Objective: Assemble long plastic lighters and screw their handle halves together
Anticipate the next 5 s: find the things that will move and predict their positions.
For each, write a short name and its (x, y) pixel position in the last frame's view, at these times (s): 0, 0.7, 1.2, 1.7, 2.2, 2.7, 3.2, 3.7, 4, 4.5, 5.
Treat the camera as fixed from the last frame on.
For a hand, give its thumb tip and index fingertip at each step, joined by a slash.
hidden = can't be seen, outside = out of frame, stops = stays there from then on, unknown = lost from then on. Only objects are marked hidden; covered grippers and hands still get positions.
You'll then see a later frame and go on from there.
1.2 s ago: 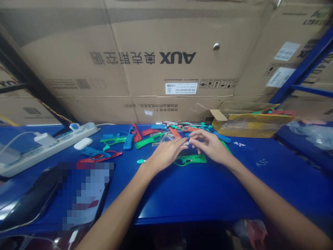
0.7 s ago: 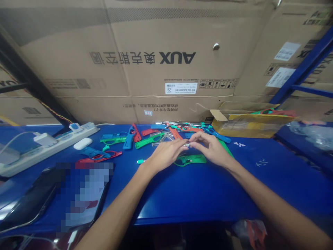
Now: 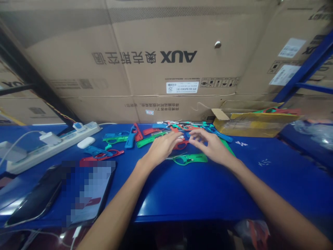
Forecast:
left hand: (181, 141)/(183, 135) (184, 144)/(188, 138) (184, 146)/(190, 137) (183, 145)/(188, 137) (185, 145)/(190, 138) (185, 144)/(188, 139) (185, 144)/(188, 140) (184, 143)/(188, 135) (183, 143)/(188, 132) (183, 142)/(188, 131) (185, 140)/(185, 134)
right hand: (190, 142)/(189, 136) (187, 144)/(185, 141) (188, 144)/(185, 143) (190, 140)/(190, 141) (191, 137)/(191, 138) (190, 139)/(189, 139) (189, 139)/(188, 140) (188, 140)/(189, 143) (189, 140)/(188, 142) (189, 140)/(187, 140) (192, 137)/(188, 134)

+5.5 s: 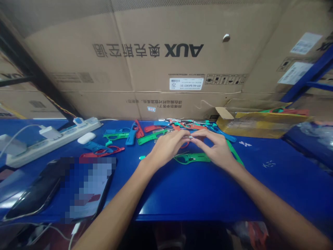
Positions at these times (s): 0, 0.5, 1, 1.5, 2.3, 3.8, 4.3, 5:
small clear lighter gas tank: (190, 138) (191, 138) (194, 137) (198, 139) (197, 155) (195, 153) stops
left hand: (188, 140)/(190, 137) (189, 139)/(190, 136) (190, 138)/(194, 135) (193, 142)/(202, 133) (188, 153)/(185, 153) (186, 152)/(190, 155) stops
right hand: (193, 141)/(190, 138) (193, 140)/(190, 138) (191, 143)/(190, 129) (193, 142)/(187, 137) (199, 163)/(201, 160) (197, 156)/(196, 155) stops

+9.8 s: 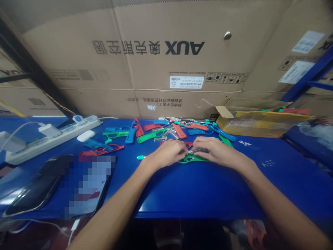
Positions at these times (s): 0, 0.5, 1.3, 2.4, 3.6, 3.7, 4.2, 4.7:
green lighter body with long metal wand: (185, 159) (185, 159) (181, 163) (178, 166) (178, 163) stops
small clear lighter gas tank: (191, 151) (192, 153) (196, 158) (191, 164) (190, 160) (190, 161) (194, 159) (194, 159)
green plastic handle half: (227, 142) (227, 142) (227, 142) (227, 142) (227, 142) (227, 142) (235, 153) (239, 148)
left hand: (184, 153)/(186, 155) (184, 152)/(185, 155) (181, 171)/(180, 161) (176, 170)/(175, 162) (172, 170)/(173, 159) (172, 170)/(173, 158) (170, 168)/(169, 155) (168, 166)/(169, 156)
right hand: (194, 153)/(193, 155) (193, 155)/(192, 156) (195, 161)/(194, 161) (191, 164)/(187, 169) (192, 161)/(186, 165) (192, 162)/(186, 163) (213, 136)/(215, 140) (227, 148)/(238, 148)

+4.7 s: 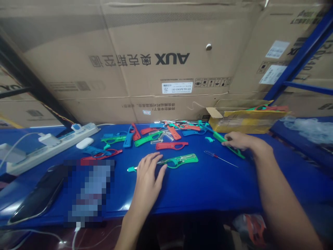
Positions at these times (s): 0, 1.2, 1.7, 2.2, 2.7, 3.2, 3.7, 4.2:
green plastic handle half: (228, 144) (180, 148) (181, 158) (181, 160) (181, 159) (181, 160) (182, 160) (179, 159)
left hand: (164, 165)/(164, 157) (175, 159)/(177, 147) (174, 165)/(175, 156) (172, 169)/(172, 161) (171, 169)/(170, 160) (171, 169)/(170, 162) (170, 167)/(169, 164) (166, 164)/(166, 161)
right hand: (219, 145)/(228, 145) (189, 150)/(183, 144) (191, 161)/(188, 156) (189, 163)/(187, 158) (188, 162)/(184, 157) (188, 163)/(185, 159) (187, 164)/(185, 158) (186, 162)/(183, 157)

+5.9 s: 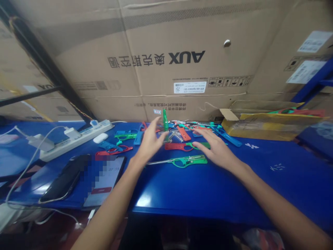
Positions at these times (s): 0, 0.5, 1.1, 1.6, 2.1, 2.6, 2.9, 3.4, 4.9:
green lighter body with long metal wand: (182, 162) (182, 162) (182, 164) (180, 164) (181, 164) (180, 165) (181, 163) (183, 158) (186, 139)
green plastic handle half: (165, 122) (189, 150) (190, 160) (188, 160) (189, 160) (189, 160) (189, 159) (191, 157) (195, 154)
left hand: (168, 132)/(164, 118) (178, 141)/(177, 133) (175, 167)/(176, 161) (174, 166)/(176, 161) (174, 164)/(175, 163) (172, 162)/(171, 164) (174, 164)/(175, 161) (177, 154)/(180, 154) (196, 143)/(197, 141)
right hand: (195, 143)/(191, 129) (197, 155)/(191, 146) (197, 163)/(194, 157) (195, 163)/(193, 157) (194, 164)/(193, 158) (193, 165)/(193, 159) (194, 163)/(194, 158) (185, 158)/(193, 165) (194, 138)/(190, 157)

